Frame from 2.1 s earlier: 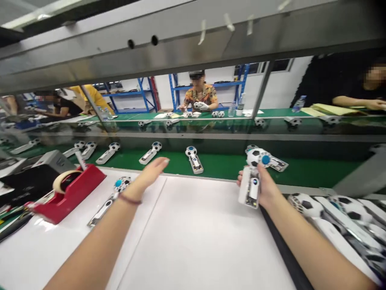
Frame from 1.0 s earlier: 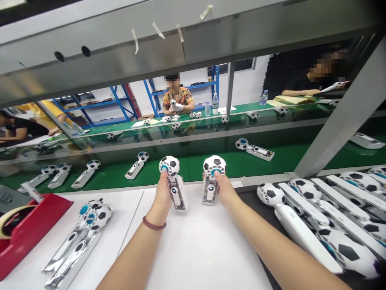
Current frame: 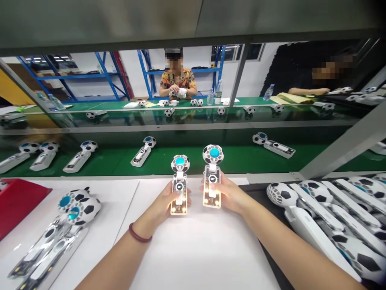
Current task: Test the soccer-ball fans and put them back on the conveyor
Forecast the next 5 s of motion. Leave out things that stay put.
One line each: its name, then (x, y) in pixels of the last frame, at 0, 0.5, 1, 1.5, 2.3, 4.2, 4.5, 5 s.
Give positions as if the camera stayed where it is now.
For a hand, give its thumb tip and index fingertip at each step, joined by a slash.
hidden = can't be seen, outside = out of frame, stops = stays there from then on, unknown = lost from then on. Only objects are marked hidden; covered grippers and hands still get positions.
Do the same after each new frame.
soccer-ball handheld fan: (212, 176) (215, 176) (216, 176) (216, 174) (216, 174) (256, 135) (232, 148) (247, 146)
soccer-ball handheld fan: (179, 184) (179, 184) (178, 183) (177, 182) (177, 182) (151, 151) (169, 147) (178, 149)
soccer-ball handheld fan: (80, 156) (80, 156) (80, 156) (80, 156) (80, 156) (80, 156) (80, 156) (139, 154)
soccer-ball handheld fan: (144, 151) (144, 151) (144, 151) (144, 151) (144, 151) (144, 151) (144, 151) (204, 147)
left hand: (185, 191)/(183, 185) (183, 190)/(184, 184) (181, 188)/(181, 183) (181, 191)/(179, 181) (181, 192)/(180, 181) (171, 149)/(166, 145) (173, 147)/(171, 145) (151, 152)/(150, 153)
right hand: (209, 185)/(209, 172) (210, 184)/(210, 169) (210, 185)/(211, 169) (212, 187)/(212, 168) (212, 187)/(213, 168) (233, 140)/(246, 126) (228, 148)/(235, 140) (200, 153)/(211, 141)

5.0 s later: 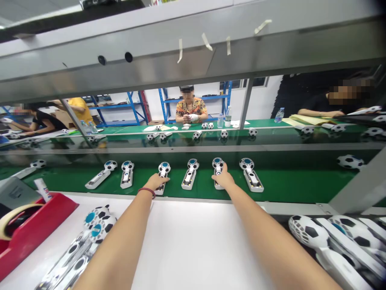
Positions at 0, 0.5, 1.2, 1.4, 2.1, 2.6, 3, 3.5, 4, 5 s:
soccer-ball handheld fan: (162, 177) (169, 193) (188, 220) (191, 217) (200, 215) (203, 213) (203, 214) (203, 215) (202, 215) (154, 222)
soccer-ball handheld fan: (218, 172) hidden (229, 217) (230, 213) (234, 208) (239, 207) (238, 209) (237, 209) (236, 208) (276, 221)
left hand: (167, 173)/(165, 174) (158, 168)/(175, 178) (193, 221)/(194, 218) (195, 222)/(194, 217) (200, 229)/(199, 219) (199, 227)/(198, 218) (199, 226)/(197, 216) (200, 232)/(196, 215) (201, 231)/(196, 215) (142, 224)/(165, 197)
right hand: (213, 175)/(223, 164) (242, 162)/(230, 167) (227, 211)/(228, 205) (228, 213)/(229, 201) (231, 221)/(228, 202) (230, 221)/(229, 200) (230, 224)/(228, 202) (230, 227)/(228, 202) (230, 226)/(228, 201) (261, 212)/(252, 204)

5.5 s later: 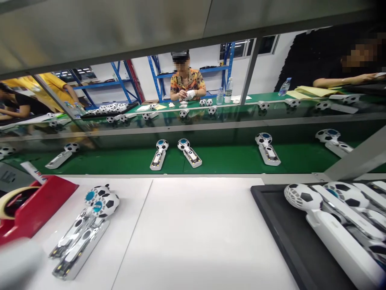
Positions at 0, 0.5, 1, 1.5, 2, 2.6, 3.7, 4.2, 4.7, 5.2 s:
soccer-ball handheld fan: (138, 167) (136, 151) (156, 146) (157, 151) stops
soccer-ball handheld fan: (274, 154) (269, 133) (233, 142) (250, 147) stops
soccer-ball handheld fan: (159, 154) (159, 154) (159, 154) (185, 152) (183, 186) (188, 187) (191, 188) (192, 188) stops
soccer-ball handheld fan: (189, 152) (189, 152) (189, 152) (205, 150) hidden (232, 188) stops

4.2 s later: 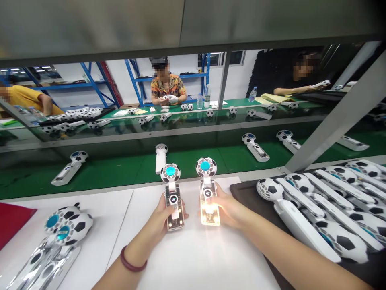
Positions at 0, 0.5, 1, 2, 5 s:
soccer-ball handheld fan: (173, 197) (175, 198) (175, 198) (130, 195) (179, 155)
soccer-ball handheld fan: (209, 191) (209, 192) (209, 191) (237, 179) (279, 145)
left hand: (179, 203)/(177, 196) (181, 209)/(178, 195) (182, 210)/(179, 196) (156, 215)/(154, 189) (187, 205)/(192, 191)
right hand: (205, 202)/(205, 185) (208, 204)/(205, 187) (206, 205)/(204, 185) (227, 192)/(218, 174) unknown

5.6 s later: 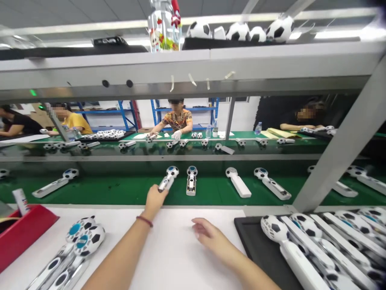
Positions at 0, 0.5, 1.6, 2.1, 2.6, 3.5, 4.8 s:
soccer-ball handheld fan: (168, 180) (203, 201) (190, 211) (190, 210) (190, 209) (192, 214) hidden
left hand: (166, 191)/(162, 192) (198, 226)/(195, 211) (199, 226)/(198, 212) (198, 224)/(198, 212) (198, 225)/(199, 213) (207, 244)/(206, 222) (202, 225)/(205, 222)
right hand: (196, 234)/(191, 221) (202, 201)/(209, 184) (199, 209)/(195, 192) (197, 210)/(196, 192) (197, 209)/(197, 191) (199, 212)/(193, 213) unknown

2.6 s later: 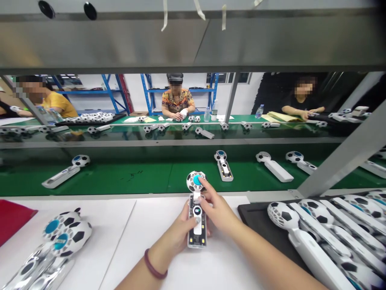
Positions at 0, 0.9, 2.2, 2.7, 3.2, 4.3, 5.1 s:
soccer-ball handheld fan: (197, 209) (203, 221) hidden hidden hidden (240, 169) (240, 169)
soccer-ball handheld fan: (65, 172) (65, 172) (65, 172) (65, 172) (65, 172) (131, 172) (211, 228)
left hand: (201, 217)/(201, 201) (213, 239)/(210, 211) (205, 216)/(208, 211) (206, 218)/(209, 213) (206, 218)/(208, 214) (137, 170)/(135, 171) (208, 230)/(200, 220)
right hand: (199, 198)/(198, 178) (202, 202)/(194, 202) unknown

